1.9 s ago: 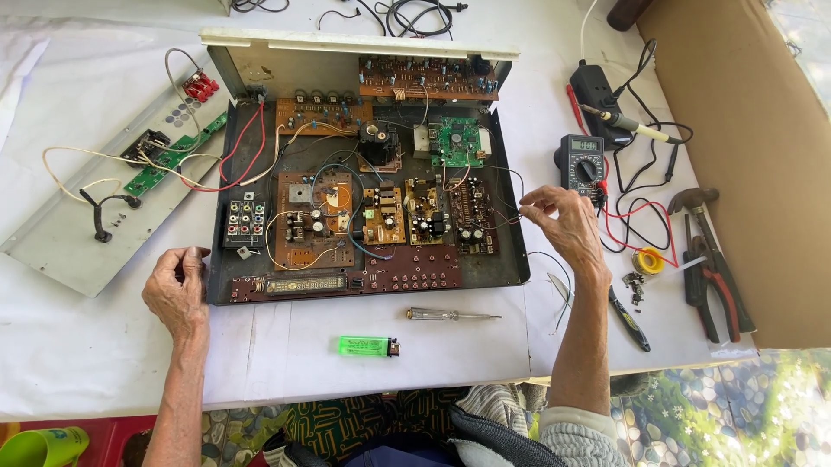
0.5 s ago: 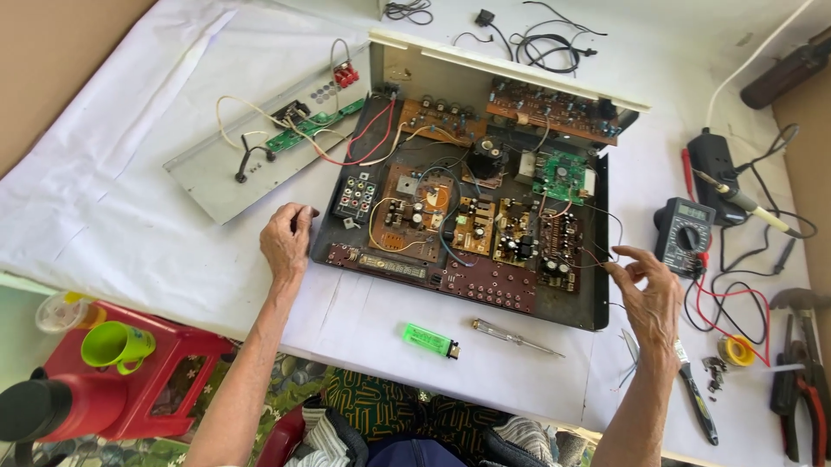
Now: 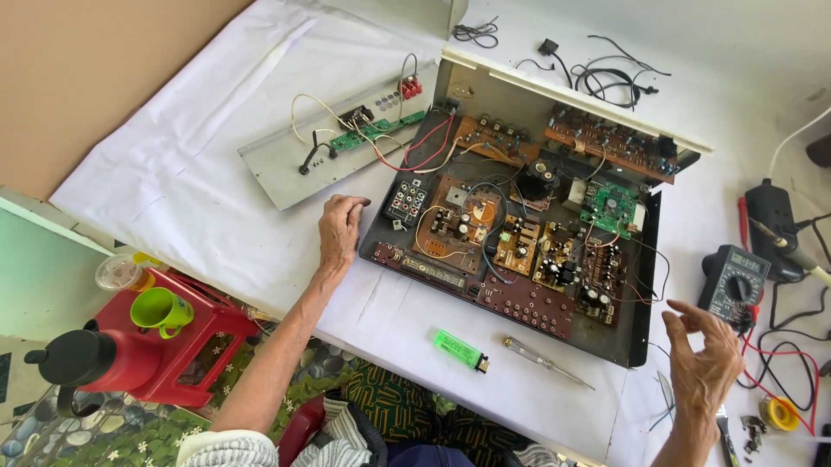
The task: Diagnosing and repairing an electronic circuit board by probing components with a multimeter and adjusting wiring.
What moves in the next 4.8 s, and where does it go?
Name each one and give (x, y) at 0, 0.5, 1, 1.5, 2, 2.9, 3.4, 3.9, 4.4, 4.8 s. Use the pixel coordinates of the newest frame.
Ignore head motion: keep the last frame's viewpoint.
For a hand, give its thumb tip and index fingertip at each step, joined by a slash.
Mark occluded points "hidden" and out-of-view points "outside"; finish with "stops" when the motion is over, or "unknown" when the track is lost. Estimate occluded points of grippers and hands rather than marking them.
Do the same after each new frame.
clear-handled tester screwdriver: (545, 362) (545, 362) (545, 362) (545, 362) (545, 362) (545, 362) (489, 328) stops
left hand: (360, 206)/(368, 203) (389, 177)/(389, 174) (391, 172)/(395, 175) stops
right hand: (666, 316)/(676, 306) (637, 276)/(642, 269) (512, 167)/(515, 161) (493, 169)/(503, 160) (501, 153)/(502, 148) (533, 361)/(537, 344) (486, 327)/(484, 320) (547, 185)/(548, 179) (494, 182)/(489, 182) (487, 186)/(487, 183)

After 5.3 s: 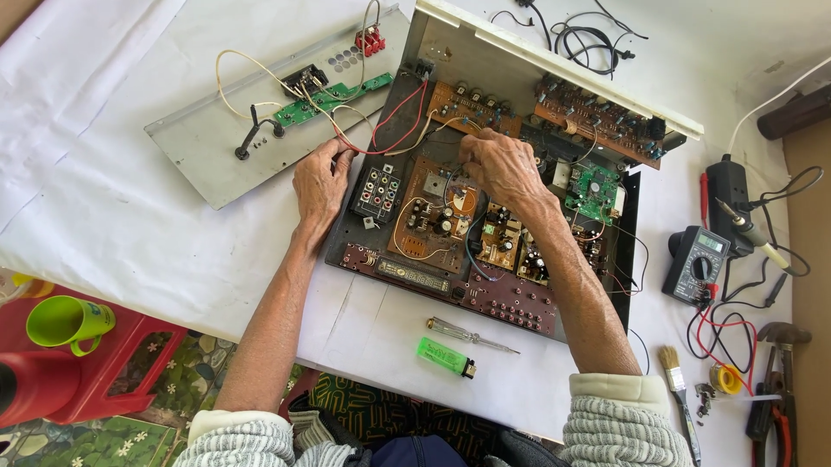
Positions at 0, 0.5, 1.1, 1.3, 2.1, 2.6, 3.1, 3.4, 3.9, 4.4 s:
right hand: (469, 168)/(471, 162) (472, 169)/(475, 168) (500, 173)/(494, 164) (593, 145)/(591, 144) (798, 188)/(800, 178) outside/(829, 261) outside/(827, 262) outside/(815, 255) outside outside

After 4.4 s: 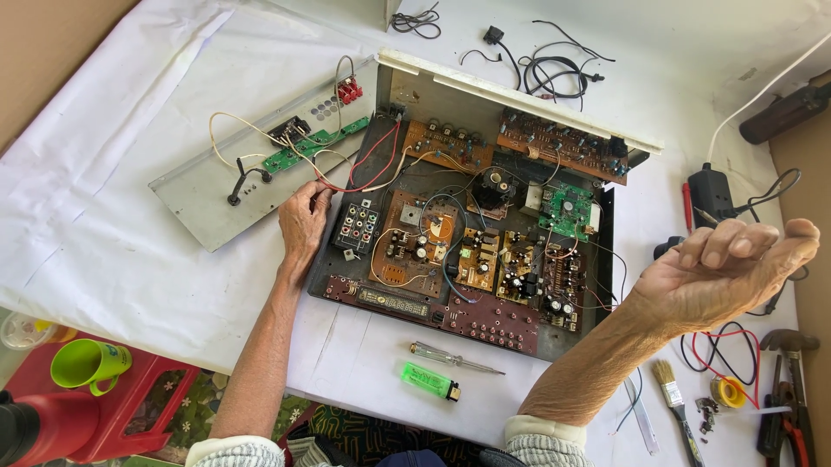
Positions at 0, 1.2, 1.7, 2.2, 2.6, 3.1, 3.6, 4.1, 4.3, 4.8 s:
right hand: (803, 249)/(790, 228) (780, 238)/(767, 218) (770, 233)/(757, 213) (765, 228)/(753, 214) (766, 227)/(754, 212) (758, 224)/(745, 210) (748, 219)/(740, 209) (749, 221)/(738, 211) stops

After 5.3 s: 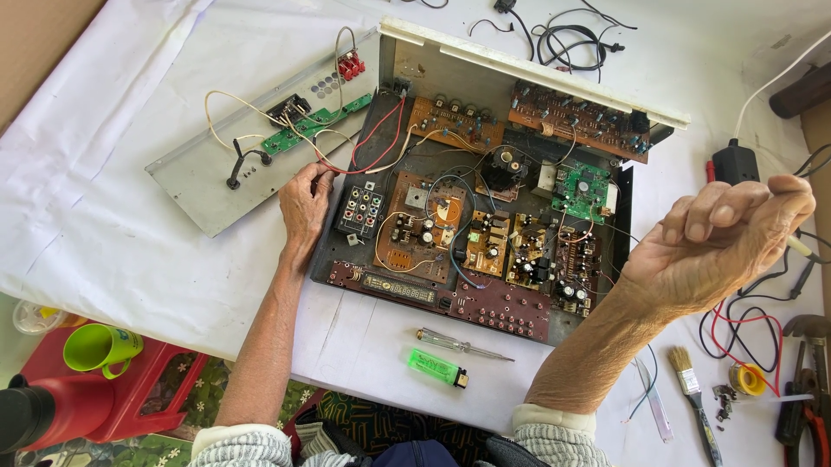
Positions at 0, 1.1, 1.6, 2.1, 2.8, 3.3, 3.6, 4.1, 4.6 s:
right hand: (782, 201)/(771, 191) (781, 203)/(768, 189) (782, 202)/(764, 187) (779, 199)/(764, 187) (769, 198)/(760, 183) (768, 196)/(755, 184) (768, 198)/(755, 184) (773, 198)/(761, 187) (772, 199)/(760, 190)

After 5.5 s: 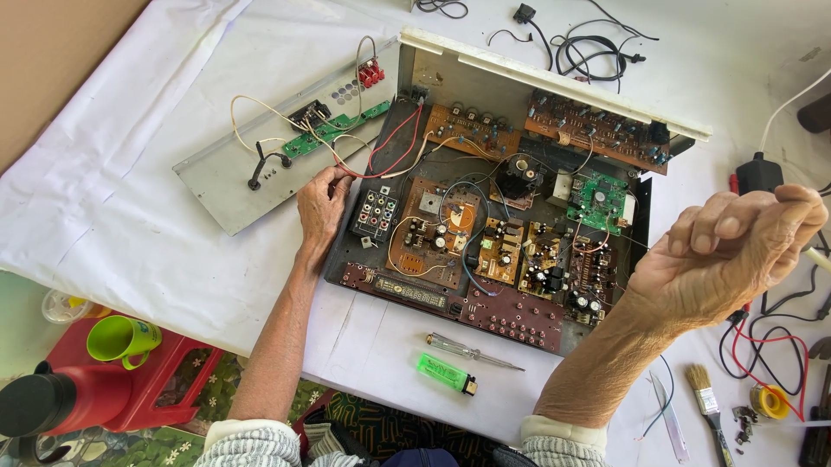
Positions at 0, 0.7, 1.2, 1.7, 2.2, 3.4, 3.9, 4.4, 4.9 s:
right hand: (786, 210)/(778, 202) (770, 203)/(762, 194) (765, 202)/(758, 196) (762, 204)/(756, 198) (764, 203)/(755, 199) (765, 200)/(748, 196) (756, 198)/(744, 194) (755, 202)/(744, 194) (749, 201)/(739, 193)

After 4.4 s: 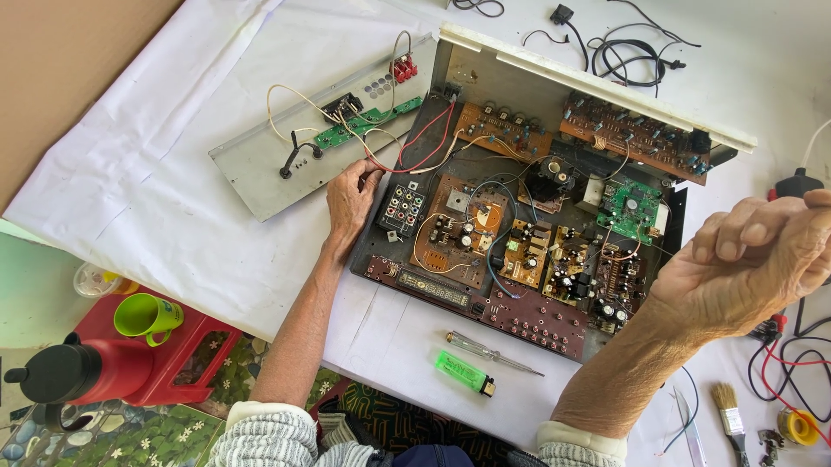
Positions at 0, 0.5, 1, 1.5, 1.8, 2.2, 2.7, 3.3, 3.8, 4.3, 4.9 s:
right hand: (817, 217)/(803, 208) (810, 215)/(798, 207) (808, 212)/(799, 205) (806, 210)/(797, 203) (804, 210)/(793, 201) (794, 206)/(783, 200) (780, 202)/(767, 196) (773, 198)/(766, 194) (767, 199)/(764, 192) (765, 196)/(756, 194) (762, 197)/(755, 193)

